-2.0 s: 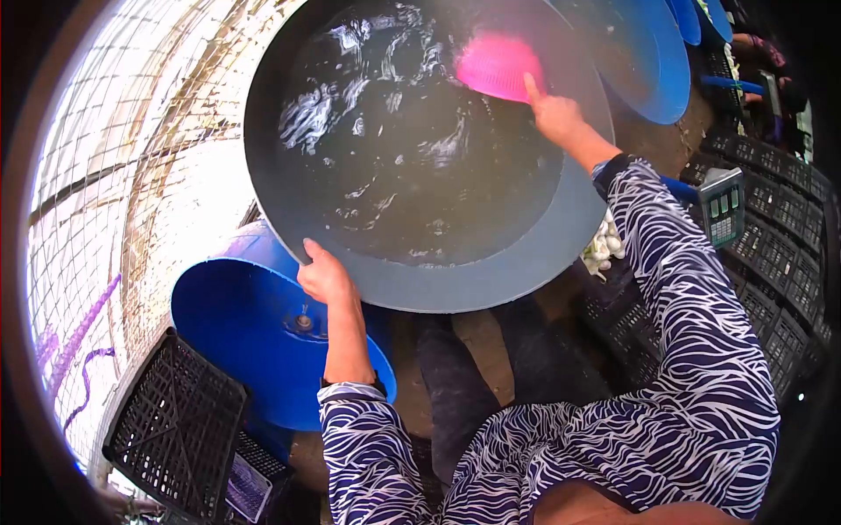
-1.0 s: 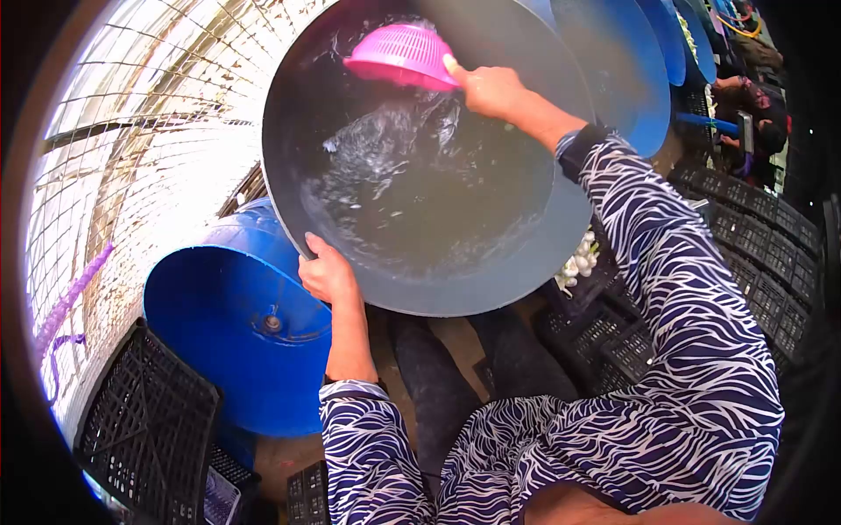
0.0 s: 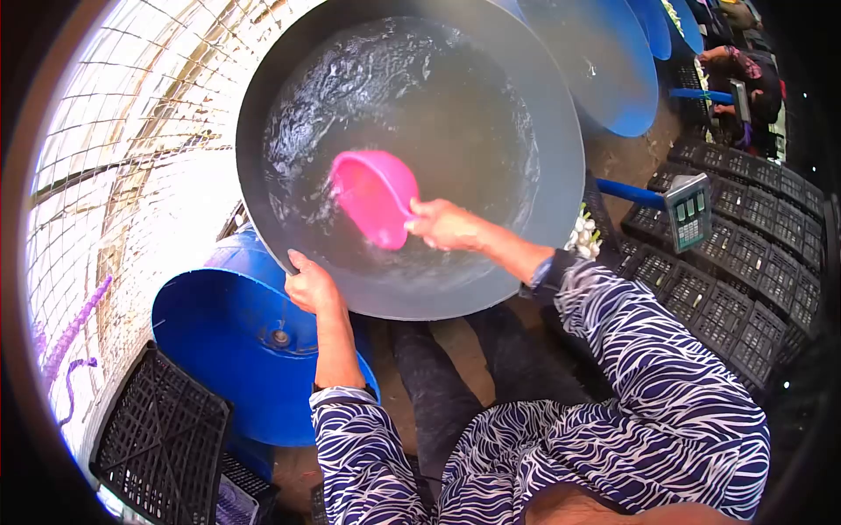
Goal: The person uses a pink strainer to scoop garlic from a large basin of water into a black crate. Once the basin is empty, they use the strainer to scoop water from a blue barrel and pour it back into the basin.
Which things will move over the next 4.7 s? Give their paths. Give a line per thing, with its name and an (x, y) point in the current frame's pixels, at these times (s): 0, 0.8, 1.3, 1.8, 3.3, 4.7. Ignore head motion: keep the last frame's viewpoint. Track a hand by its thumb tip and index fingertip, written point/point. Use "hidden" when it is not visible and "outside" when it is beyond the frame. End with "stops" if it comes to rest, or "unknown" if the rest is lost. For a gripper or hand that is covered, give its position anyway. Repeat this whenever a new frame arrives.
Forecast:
pink plastic strainer: (374, 197) (431, 99) (435, 155) (375, 160) (482, 134) (623, 246)
left hand: (291, 253)/(299, 265) (282, 255)/(292, 269) (287, 258)/(295, 268) (293, 258)/(297, 269) (264, 221)/(259, 222) (264, 220)/(259, 225)
right hand: (412, 227)/(413, 216) (493, 137)/(486, 125) (445, 188)/(442, 175) (383, 184)/(380, 186) (483, 147)/(481, 150) (610, 288)/(616, 283)

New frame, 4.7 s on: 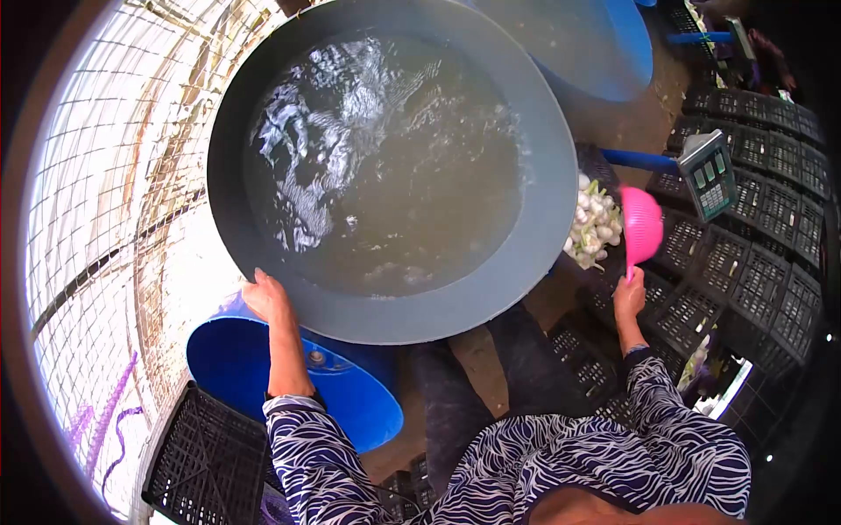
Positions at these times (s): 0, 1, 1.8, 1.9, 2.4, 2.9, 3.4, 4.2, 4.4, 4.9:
pink plastic strainer: (639, 226) (462, 200) (413, 98) (432, 117) (372, 224) (406, 111) (394, 234) (413, 85) (433, 91) (453, 127)
right hand: (628, 275)/(635, 268) (481, 245)/(486, 245) (475, 125)/(475, 114) (477, 152)/(481, 146) (402, 260)/(408, 263) (460, 140)/(458, 132) (431, 273)/(436, 275) (460, 120)/(463, 93) (471, 126)/(472, 113) (466, 151)/(468, 148)

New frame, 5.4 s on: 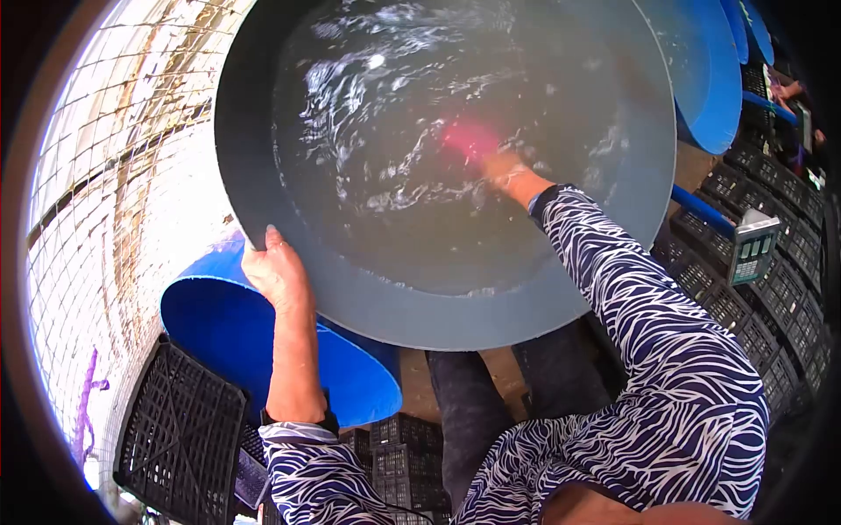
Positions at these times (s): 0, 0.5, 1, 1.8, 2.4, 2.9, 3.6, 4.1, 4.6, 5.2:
pink plastic strainer: (472, 139) (389, 162) (450, 52) (482, 68) (614, 160) (716, 199) (722, 248) (766, 239) hidden hidden
white garlic bulb: hidden hidden hidden (517, 77) (614, 151) (668, 168) (728, 194) hidden hidden hidden
left hand: (272, 227)/(270, 222) (273, 224)/(273, 223) (278, 223)/(278, 221) (289, 220)/(286, 218) (345, 174)/(290, 159) (638, 180)/(655, 143) (734, 201)/(736, 167) (741, 210)/(713, 180) (775, 127)/(715, 94) unknown
right hand: (480, 166)/(477, 158) (449, 169)/(447, 165) (482, 95)/(482, 96) (516, 120)/(514, 130) (605, 247)/(597, 245) (669, 286)/(666, 271) (695, 295)/(691, 289) (734, 303)/(732, 289) (787, 274)/(817, 262) (762, 214)/(777, 190)

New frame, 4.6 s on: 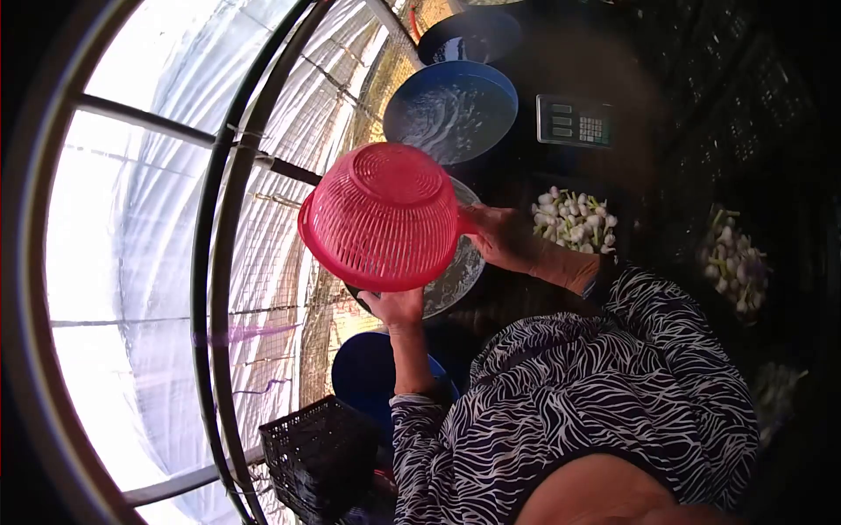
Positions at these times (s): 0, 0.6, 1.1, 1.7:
pink plastic strainer: (384, 217) (390, 191) (379, 300) (384, 386)
left hand: (354, 292)/(385, 256) (322, 332)/(330, 320) (411, 319)/(436, 300) (419, 385)/(420, 384)
right hand: (472, 234)/(453, 205) (451, 231)/(438, 214) (422, 315)/(428, 313) (484, 280)/(468, 268)

